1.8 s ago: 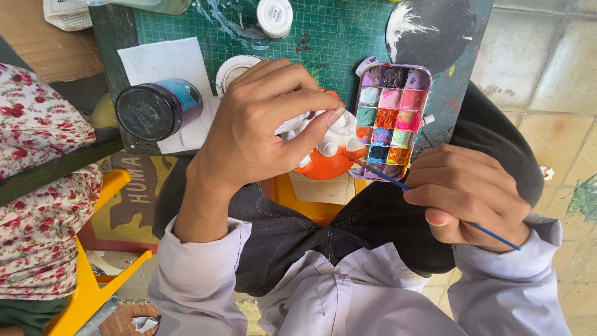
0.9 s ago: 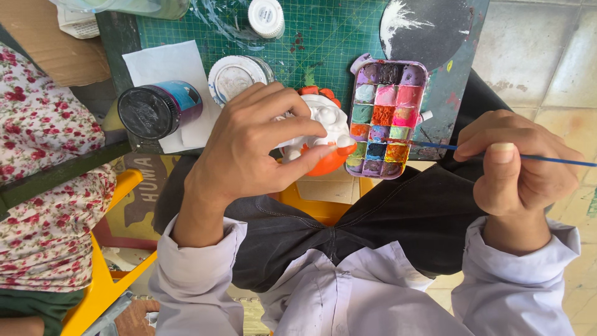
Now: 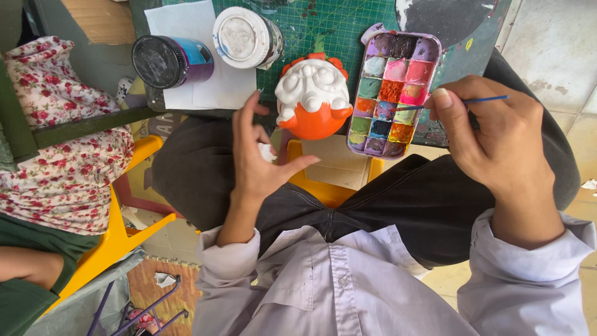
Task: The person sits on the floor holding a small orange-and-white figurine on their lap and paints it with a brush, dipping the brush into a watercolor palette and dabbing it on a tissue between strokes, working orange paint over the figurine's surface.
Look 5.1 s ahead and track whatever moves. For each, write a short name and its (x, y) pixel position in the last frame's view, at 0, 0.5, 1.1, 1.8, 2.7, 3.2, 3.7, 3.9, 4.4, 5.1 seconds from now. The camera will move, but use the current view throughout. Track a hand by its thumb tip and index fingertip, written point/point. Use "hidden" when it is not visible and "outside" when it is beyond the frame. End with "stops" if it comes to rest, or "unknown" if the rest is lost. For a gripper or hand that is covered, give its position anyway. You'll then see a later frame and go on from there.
orange-and-white figurine: (313, 97) (312, 95) (309, 96) (310, 96) (309, 91) (307, 88) (328, 78) (321, 55) (359, 48) (365, 76)
blue paintbrush: (448, 104) (429, 88) (420, 89) (459, 84) (495, 66) (508, 75) (526, 67) (578, 13) (587, 18) (499, 182)
crumpled white tissue: (267, 152) (285, 126) (265, 115) (267, 120) hidden hidden hidden hidden hidden hidden
left hand: (311, 155)/(255, 95) (333, 116)/(281, 73) (308, 122)/(276, 61) (310, 129)/(274, 63) (352, 114)/(290, 57) (350, 118)/(304, 46) (370, 113)/(313, 28) (364, 95)/(306, 14) (362, 89)/(344, 11) (382, 125)/(380, 57)
right hand: (440, 87)/(439, 99) (422, 79)/(423, 85) (410, 89)/(420, 85) (457, 74)/(452, 80) (511, 47)/(485, 66) (529, 65)/(497, 77) (587, 65)/(545, 75) outside/(571, 38) outside/(579, 41) (538, 214)/(505, 179)

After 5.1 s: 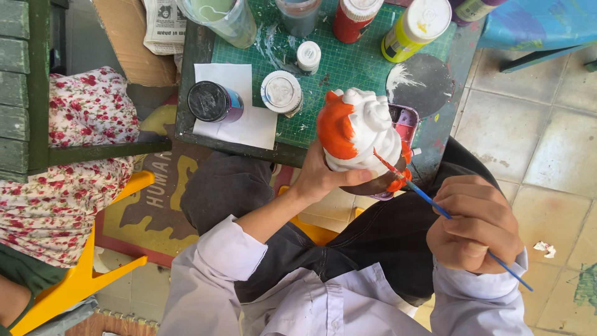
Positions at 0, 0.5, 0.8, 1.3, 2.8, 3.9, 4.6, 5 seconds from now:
blue paintbrush: (451, 219) (449, 205) (436, 210) (425, 208) (422, 204) (428, 201) (427, 204) (427, 207)
left hand: (366, 177)/(364, 129) (368, 180)/(366, 136) (369, 177)/(367, 139) (374, 174)/(367, 133) (382, 164)/(359, 108) (379, 166)/(359, 113) (374, 177)/(367, 138) (375, 182)/(369, 144)
right hand: (478, 240)/(456, 219) (477, 214)/(455, 200) (462, 222)/(438, 205) (441, 220)/(428, 203) (418, 199)/(415, 190) (423, 198)/(423, 187) (430, 205)/(424, 194) (431, 208)/(425, 197)

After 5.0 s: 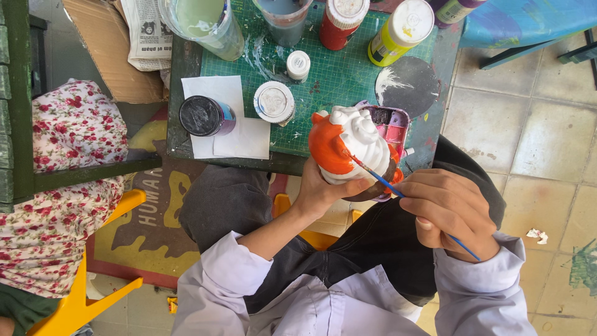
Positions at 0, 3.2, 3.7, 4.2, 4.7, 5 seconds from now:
blue paintbrush: (414, 206) (417, 234) (427, 228) (419, 231) (425, 238) (425, 231)
right hand: (417, 208)/(412, 198) (429, 250)/(414, 227) (441, 239)/(427, 224) (424, 235)/(422, 223) (425, 240)/(424, 228) (432, 239)/(423, 222)

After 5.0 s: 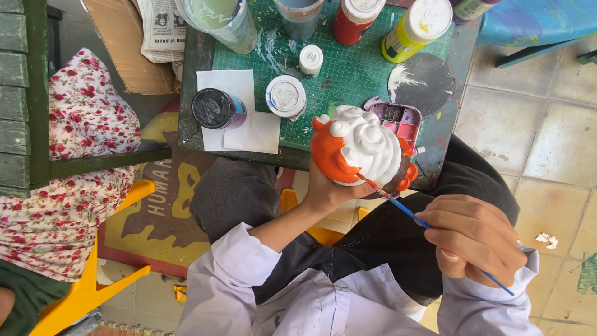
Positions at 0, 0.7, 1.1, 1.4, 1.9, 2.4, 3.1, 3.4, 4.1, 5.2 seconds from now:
orange-and-white figurine: (360, 150) (360, 152) (360, 152) (359, 152) (360, 150) (359, 148) (360, 144) (364, 145) (378, 158) (379, 158)
blue paintbrush: (436, 233) (435, 228) (435, 226) (422, 239) (434, 228) (428, 222) (423, 240) (462, 254) (489, 259) (454, 247)
left hand: (380, 194)/(365, 125) (373, 189)/(355, 124) (375, 188)/(357, 124) (373, 190)/(344, 120) (376, 185)/(350, 124) (377, 180)/(352, 118) (377, 179)/(352, 116) (385, 181)/(355, 122) (391, 191)/(356, 132) (390, 191)/(358, 131)
right hand: (443, 242)/(435, 224) (440, 227)/(433, 217) (442, 222)/(434, 216) (427, 241)/(423, 228) (432, 226)/(430, 217) (426, 222)/(424, 214) (416, 235)/(421, 225) (465, 260)/(459, 240) (498, 281)/(478, 240) (446, 271)/(453, 235)

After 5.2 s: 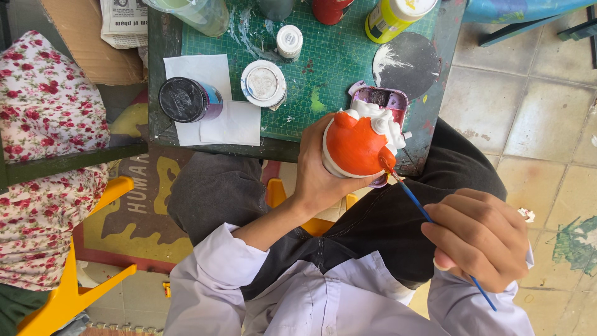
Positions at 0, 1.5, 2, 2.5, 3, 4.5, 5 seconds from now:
orange-and-white figurine: (362, 143) (360, 138) (354, 131) (337, 121) (344, 126) (338, 124) (317, 139)
blue paintbrush: (438, 231) (445, 222) (445, 225) (437, 198) (404, 196) (407, 194) (397, 104)
left hand: (375, 176)/(339, 116) (373, 170)/(337, 112) (368, 162)/(332, 105) (356, 155)/(334, 94) (344, 157)/(344, 116) (346, 155)/(339, 112) (325, 164)/(318, 123)
right hand: (431, 256)/(437, 219) (434, 242)/(440, 212) (436, 244)/(437, 212) (457, 235)/(441, 194) (397, 221)/(399, 186) (410, 202)/(411, 182) (398, 102)/(400, 100)

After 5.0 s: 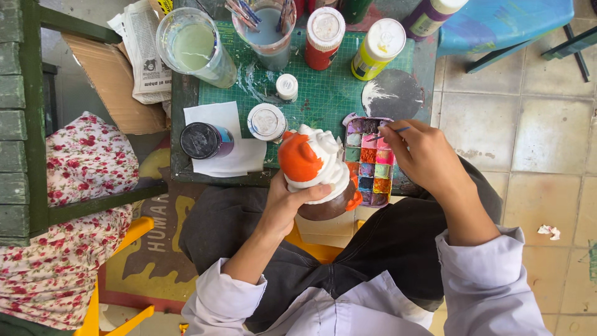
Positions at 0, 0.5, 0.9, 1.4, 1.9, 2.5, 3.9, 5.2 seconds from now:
orange-and-white figurine: (317, 169) (322, 169) (317, 165) (314, 156) (318, 153) (323, 155) stops
blue paintbrush: (387, 133) (386, 142) (386, 138) (383, 138) (432, 190) (400, 192) (416, 185) (413, 189)
left hand: (326, 191)/(318, 155) (324, 188)/(321, 158) (321, 184)/(317, 152) (316, 182)/(314, 141) (325, 181)/(321, 140) (333, 183)/(322, 137) (337, 181)/(321, 128) (335, 186)/(324, 134)
right hand: (387, 132)/(390, 129) (378, 145)/(382, 144) (381, 140)/(383, 138) (380, 135)/(385, 134) (461, 199)/(436, 185) (398, 203)/(395, 182) (430, 195)/(414, 178) (430, 194)/(413, 179)

